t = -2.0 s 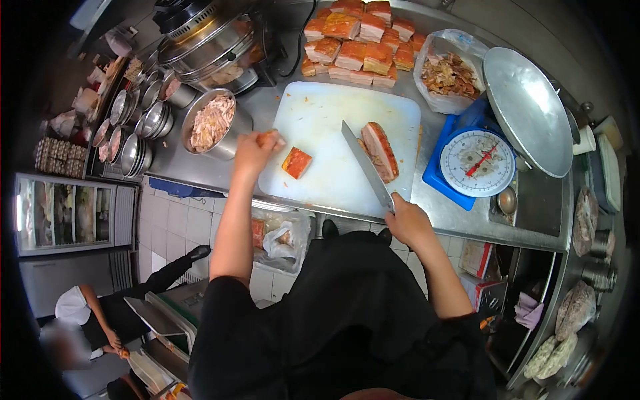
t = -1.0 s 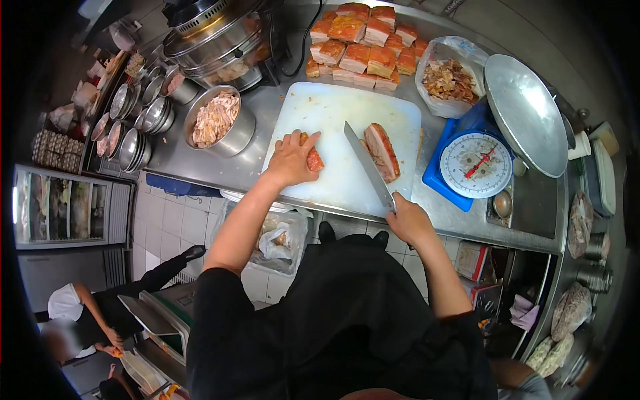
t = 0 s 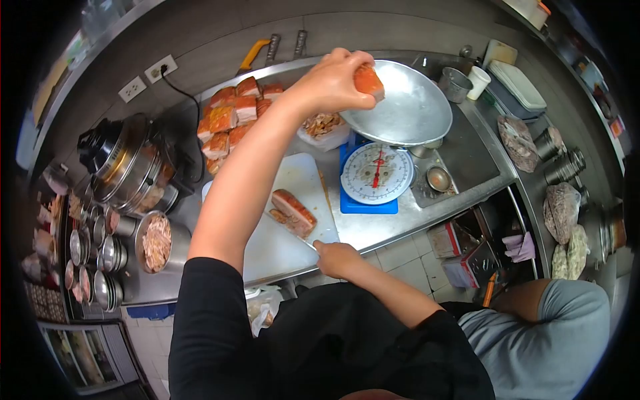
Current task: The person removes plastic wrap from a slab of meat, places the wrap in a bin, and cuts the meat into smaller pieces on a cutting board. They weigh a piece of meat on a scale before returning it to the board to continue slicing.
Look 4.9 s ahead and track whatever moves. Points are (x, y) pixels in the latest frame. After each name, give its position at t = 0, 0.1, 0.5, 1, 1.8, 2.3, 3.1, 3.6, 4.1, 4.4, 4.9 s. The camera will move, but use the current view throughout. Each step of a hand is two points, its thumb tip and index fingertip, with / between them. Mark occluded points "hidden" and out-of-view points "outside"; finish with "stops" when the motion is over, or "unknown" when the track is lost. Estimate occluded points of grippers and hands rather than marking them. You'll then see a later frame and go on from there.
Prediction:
steel cleaver: (293, 233) (294, 232) (297, 232) (298, 231) (289, 228) (291, 225) (297, 225) (291, 223) (320, 199) (323, 207) (325, 206)
small roast pork belly chunk: (369, 83) (383, 88) (386, 107) (388, 106) (244, 143) (273, 156) (300, 139) (293, 145) stops
small roast pork belly chunk: hidden hidden hidden hidden (228, 146) hidden hidden hidden (273, 150) stops
thin flat slice of pork: (285, 220) (285, 220) (285, 220) (285, 220) (285, 220) (285, 220) (285, 220) (285, 220) (285, 220) (285, 220) (293, 236)
left hand: (373, 98)/(369, 56) (382, 102)/(380, 66) (385, 123)/(382, 89) (391, 130)/(385, 83) (225, 152)/(236, 125) (271, 148)/(274, 138) (301, 149)/(301, 128) (296, 140)/(297, 121) (258, 181)/(262, 165) (275, 203)/(273, 188) (300, 235)/(289, 224)
right hand: (325, 258)/(320, 247) (326, 258)/(320, 247) (330, 256)/(322, 248) (330, 255)/(323, 248) (322, 254)/(323, 245) (323, 253)/(324, 244) (324, 251)/(326, 242) (323, 253)/(324, 243) (342, 245)/(346, 232) (343, 242)/(348, 233) (345, 243)/(351, 234)

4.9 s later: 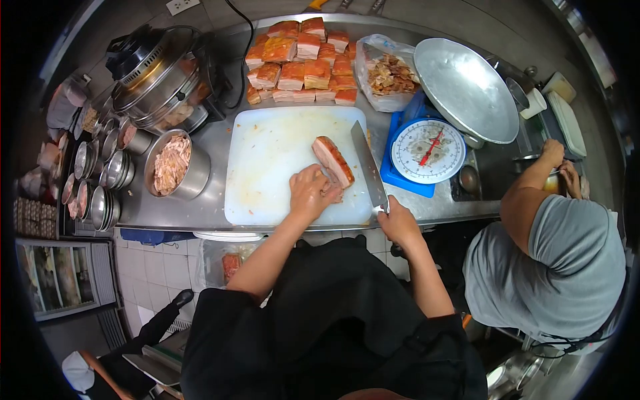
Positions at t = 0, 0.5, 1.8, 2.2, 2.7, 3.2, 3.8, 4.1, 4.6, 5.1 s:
steel cleaver: (370, 168) (372, 168) (324, 171) (311, 179) (310, 187) (293, 171) (304, 146) (287, 151) (280, 151) (277, 154)
thin flat slice of pork: (329, 189) (289, 180) (289, 183) (285, 185) (283, 184) (282, 184) (289, 178) stops
left hand: (334, 190)/(326, 176) (280, 172)/(276, 174) (292, 175)/(287, 170) (288, 178)/(286, 173) (290, 179)/(287, 173) (289, 180)/(287, 173) (287, 177)/(283, 171) (289, 175)/(289, 170) stops
right hand: (381, 212)/(387, 204) (382, 211)/(385, 205) (347, 209)/(351, 198) (342, 215)/(348, 207) (341, 222)/(347, 212) (320, 202)/(324, 196) (330, 186)/(332, 174) (321, 181)/(322, 170) (313, 177)/(314, 170) (311, 185)/(313, 178)

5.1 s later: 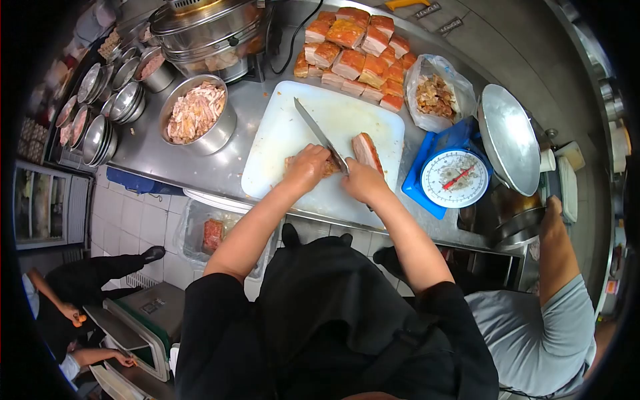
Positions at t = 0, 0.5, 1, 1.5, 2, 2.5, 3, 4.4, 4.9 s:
steel cleaver: (322, 137) (329, 139) (325, 138) (317, 135) (324, 139) (317, 135) (315, 140) (303, 131) (295, 142)
thin flat slice of pork: (325, 167) (325, 166) (324, 166) (322, 165) (321, 165) (292, 169) (299, 167) stops
left hand: (324, 160)/(327, 156) (324, 161)/(326, 158) (319, 158)/(321, 156) (317, 158)/(319, 154) (316, 157)/(318, 155) (276, 150)/(277, 147) (292, 167)/(289, 157) (291, 171)/(292, 161) (292, 171)/(293, 163)
right hand: (349, 179)/(350, 172) (353, 175)/(353, 168) (352, 174)/(351, 168) (340, 167)/(342, 159) (342, 173)/(340, 167) (337, 178)/(337, 168) (335, 179)/(337, 163) (324, 177)/(328, 158) (319, 180)/(320, 163)

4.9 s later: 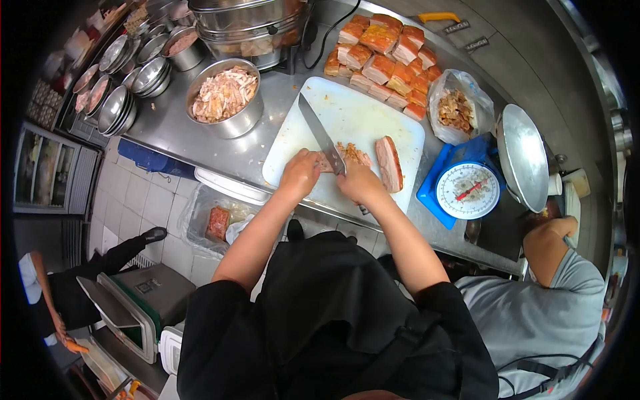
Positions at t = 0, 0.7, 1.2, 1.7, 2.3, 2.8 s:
steel cleaver: (323, 136) (317, 137) (316, 134) (377, 157) (367, 176) (287, 150)
thin flat slice of pork: (326, 162) (324, 163) (322, 165) (346, 158) (338, 159) hidden
left hand: (316, 165)/(318, 157) (314, 166)/(315, 162) (311, 172)/(310, 170) (330, 157)/(325, 142) (342, 151)/(333, 135) (258, 89)/(252, 78)
right hand: (343, 175)/(344, 160) (339, 173)/(339, 159) (337, 177)/(340, 170) (389, 198)/(394, 187) (371, 216)/(370, 215) (304, 184)/(304, 180)

